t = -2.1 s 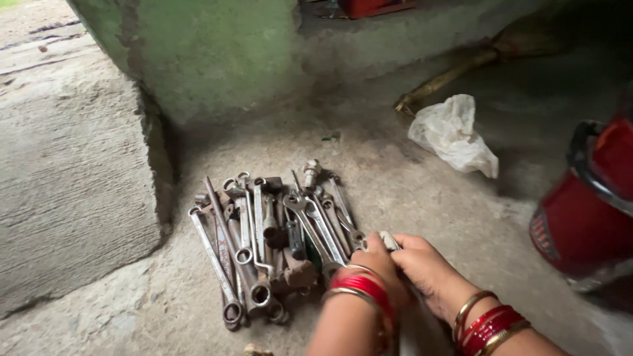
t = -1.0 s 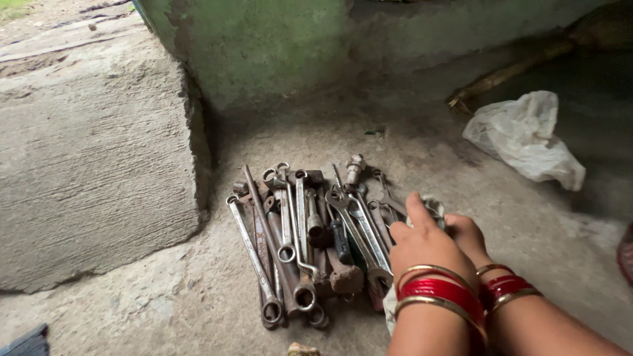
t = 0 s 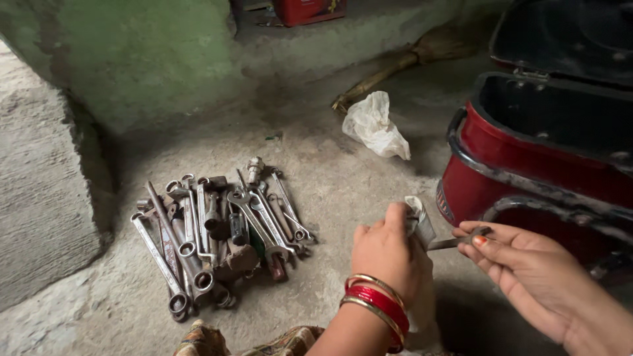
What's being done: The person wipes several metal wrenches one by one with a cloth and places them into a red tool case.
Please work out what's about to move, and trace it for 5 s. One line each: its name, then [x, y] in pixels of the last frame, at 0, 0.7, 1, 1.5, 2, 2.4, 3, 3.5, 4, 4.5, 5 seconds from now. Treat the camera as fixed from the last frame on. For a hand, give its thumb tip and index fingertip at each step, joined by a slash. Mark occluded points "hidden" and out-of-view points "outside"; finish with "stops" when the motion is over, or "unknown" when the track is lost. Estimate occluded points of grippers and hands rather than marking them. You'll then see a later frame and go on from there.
off-white striped cloth: [423, 272] [446, 283] [458, 281] [439, 279] [445, 283] [461, 261] [410, 286] [404, 262] [435, 273] [439, 262] [444, 223]
dark double open-ended wrench: [443, 243] [443, 229] [444, 219] [439, 220] [447, 217] [434, 209] [443, 210] [429, 215] [438, 235] [455, 241] [457, 230]
left hand: [413, 243]/[406, 219] [444, 252]/[452, 231] [445, 250]/[459, 214] [423, 235]/[430, 215] [427, 234]/[435, 208] [450, 253]/[457, 214] [378, 225]/[382, 205] [386, 205]/[373, 195] [416, 211]/[411, 203] [460, 235]/[442, 229] [449, 236]/[454, 222]
right hand: [480, 235]/[460, 231] [467, 232]/[446, 221] [468, 224]/[452, 214] [465, 229]/[450, 213] [493, 217]/[472, 209] [487, 215]/[469, 208] [497, 214]/[475, 205] [488, 221]/[467, 213] [447, 254]/[442, 227] [460, 248]/[453, 214] [459, 235]/[441, 217]

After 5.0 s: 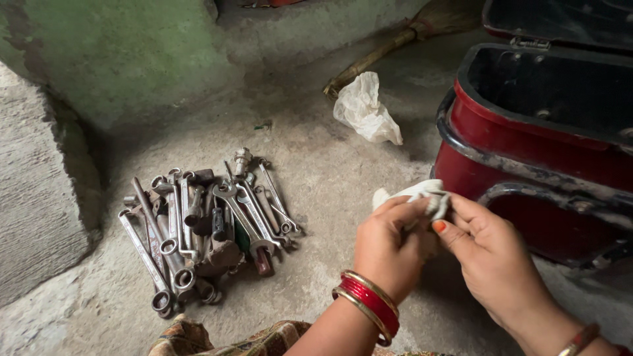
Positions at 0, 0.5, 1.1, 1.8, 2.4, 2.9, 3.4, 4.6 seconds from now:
off-white striped cloth: [420, 213] [395, 209] [422, 226] [379, 258] [392, 209] [374, 242] [360, 224] [402, 234]
dark double open-ended wrench: [435, 220] [450, 226] [429, 227] [407, 229] [413, 244] [405, 242] [432, 196] [418, 209]
left hand: [425, 226]/[432, 212] [438, 227]/[443, 186] [438, 227]/[428, 192] [342, 185]/[348, 193] [415, 215]/[395, 189] [333, 175]/[341, 183] [293, 195]/[321, 190] [363, 189]/[405, 205]
right hand: [437, 225]/[420, 205] [453, 225]/[439, 201] [443, 228]/[427, 225] [465, 206]/[447, 202] [435, 254]/[433, 262] [421, 247]/[416, 234] [454, 220]/[442, 231] [431, 244]/[417, 242]

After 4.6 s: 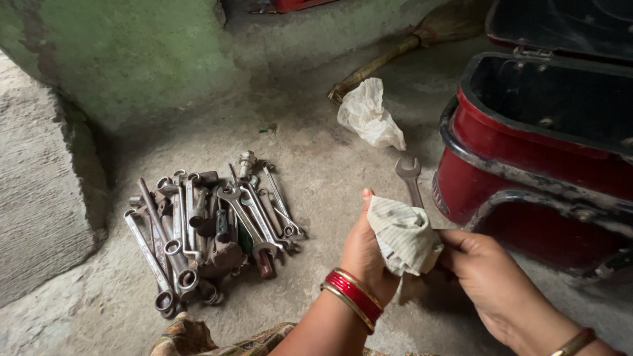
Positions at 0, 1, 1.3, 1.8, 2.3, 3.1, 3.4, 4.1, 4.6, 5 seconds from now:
off-white striped cloth: [404, 237] [440, 236] [443, 239] [450, 283] [418, 254] [417, 221] [425, 256] [367, 249] [345, 270] [345, 270]
dark double open-ended wrench: [419, 213] [415, 237] [414, 237] [431, 229] [449, 221] [463, 219] [454, 222] [480, 190] [552, 153] outside
left hand: [365, 192]/[406, 209] [422, 204]/[430, 200] [420, 204]/[428, 198] [460, 234]/[431, 252] [437, 232]/[407, 219] [449, 229]/[427, 204] [408, 203]/[404, 204] [347, 207]/[334, 211] [492, 177]/[476, 140] [583, 110]/[589, 99]
right hand: [432, 247]/[418, 245] [424, 264]/[426, 260] [425, 258]/[424, 254] [449, 233]/[442, 231] [490, 193]/[484, 221] [517, 189]/[498, 208] [507, 192]/[485, 208] [542, 168]/[526, 184] outside/[612, 141] outside

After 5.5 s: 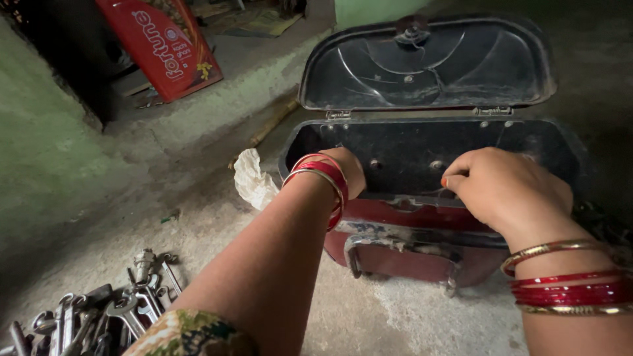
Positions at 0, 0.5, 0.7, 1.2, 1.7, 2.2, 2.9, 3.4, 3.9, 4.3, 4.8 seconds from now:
off-white striped cloth: [276, 329] [276, 329] [276, 329] [276, 329] [276, 329] [276, 329] [276, 329] [276, 329] [307, 329] [270, 287] [230, 260]
thin shiny ring wrench: [186, 301] [186, 301] [186, 301] [186, 301] [186, 301] [186, 301] [198, 290] [213, 279] [265, 285] [278, 283] [281, 269]
left hand: [343, 188]/[344, 189] [374, 167]/[355, 163] [385, 174]/[355, 148] [328, 257]/[307, 196] [140, 335]/[138, 309] [144, 311]/[146, 300] [217, 285]/[216, 281] [207, 302]/[212, 293] outside/[265, 332] [223, 315]/[211, 313] [177, 295]/[149, 280]
right hand: [450, 178]/[450, 182] [447, 171]/[457, 171] [455, 167]/[462, 165] [383, 196]/[388, 169] [266, 303]/[259, 263] [212, 319]/[213, 301] [206, 314]/[214, 299] [227, 277]/[220, 274] [287, 276]/[283, 269] [317, 280]/[312, 276] [324, 266]/[319, 265]

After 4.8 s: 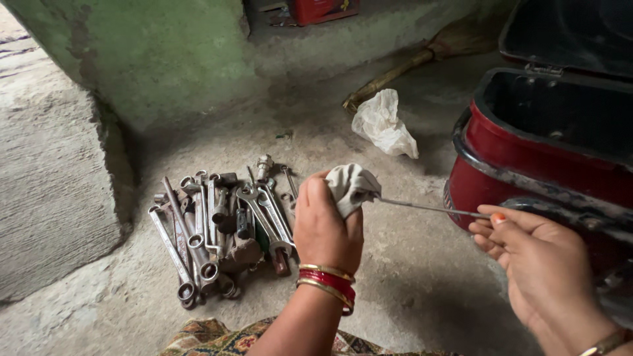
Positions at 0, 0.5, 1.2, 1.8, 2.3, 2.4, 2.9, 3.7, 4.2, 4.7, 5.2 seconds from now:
off-white striped cloth: [349, 193] [347, 209] [384, 238] [332, 247] [328, 248] [332, 237] [384, 251] [370, 235] [409, 253] [435, 249] [433, 252]
thin shiny ring wrench: [433, 209] [431, 209] [422, 231] [428, 249] [421, 245] [425, 243] [414, 233] [434, 192] [392, 208] [443, 234] [472, 223]
left hand: [354, 199]/[332, 178] [331, 204]/[330, 178] [389, 244]/[398, 209] [429, 255]/[418, 242] [399, 239]/[400, 233] [414, 242]/[416, 224] [406, 213]/[384, 209] [315, 185]/[336, 193] [401, 208]/[406, 196] [439, 250]/[439, 232] [437, 263]/[438, 232]
right hand: [500, 216]/[482, 214] [493, 209]/[474, 205] [473, 226]/[453, 227] [438, 252]/[437, 265] [451, 248]/[451, 262] [452, 243]/[450, 258] [452, 239]/[445, 245] [477, 223]/[463, 233] [433, 250]/[423, 250] [449, 223]/[440, 209] [497, 209]/[489, 192]

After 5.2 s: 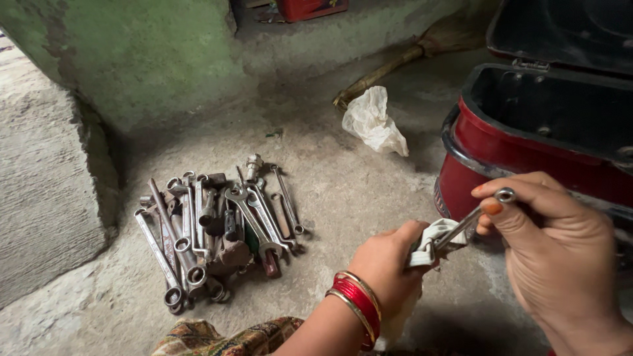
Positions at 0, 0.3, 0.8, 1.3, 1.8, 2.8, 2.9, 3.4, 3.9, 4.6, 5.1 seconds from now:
off-white striped cloth: [427, 252] [431, 245] [450, 238] [463, 238] [489, 246] [529, 267] [532, 271] [546, 286] [532, 235] [450, 212] [363, 238]
thin shiny ring wrench: [465, 223] [480, 211] [548, 256] [551, 276] [570, 296] [587, 330] [590, 328] [594, 316] [599, 303] [521, 263] [398, 192]
left hand: [430, 264]/[431, 233] [428, 261]/[440, 214] [460, 244]/[458, 202] [470, 245]/[463, 200] [490, 259]/[481, 219] [517, 280]/[513, 244] [517, 282]/[517, 244] [532, 301]/[525, 263] [535, 258]/[507, 216] [447, 211]/[444, 187] [361, 233]/[357, 228]
right hand: [489, 210]/[481, 192] [468, 232]/[463, 205] [468, 252]/[455, 225] [467, 260]/[465, 216] [500, 283]/[498, 224] [525, 303]/[501, 202] [526, 291]/[502, 204] [540, 245]/[521, 200] [527, 277]/[449, 160] [439, 220]/[414, 171] [368, 233]/[360, 224]

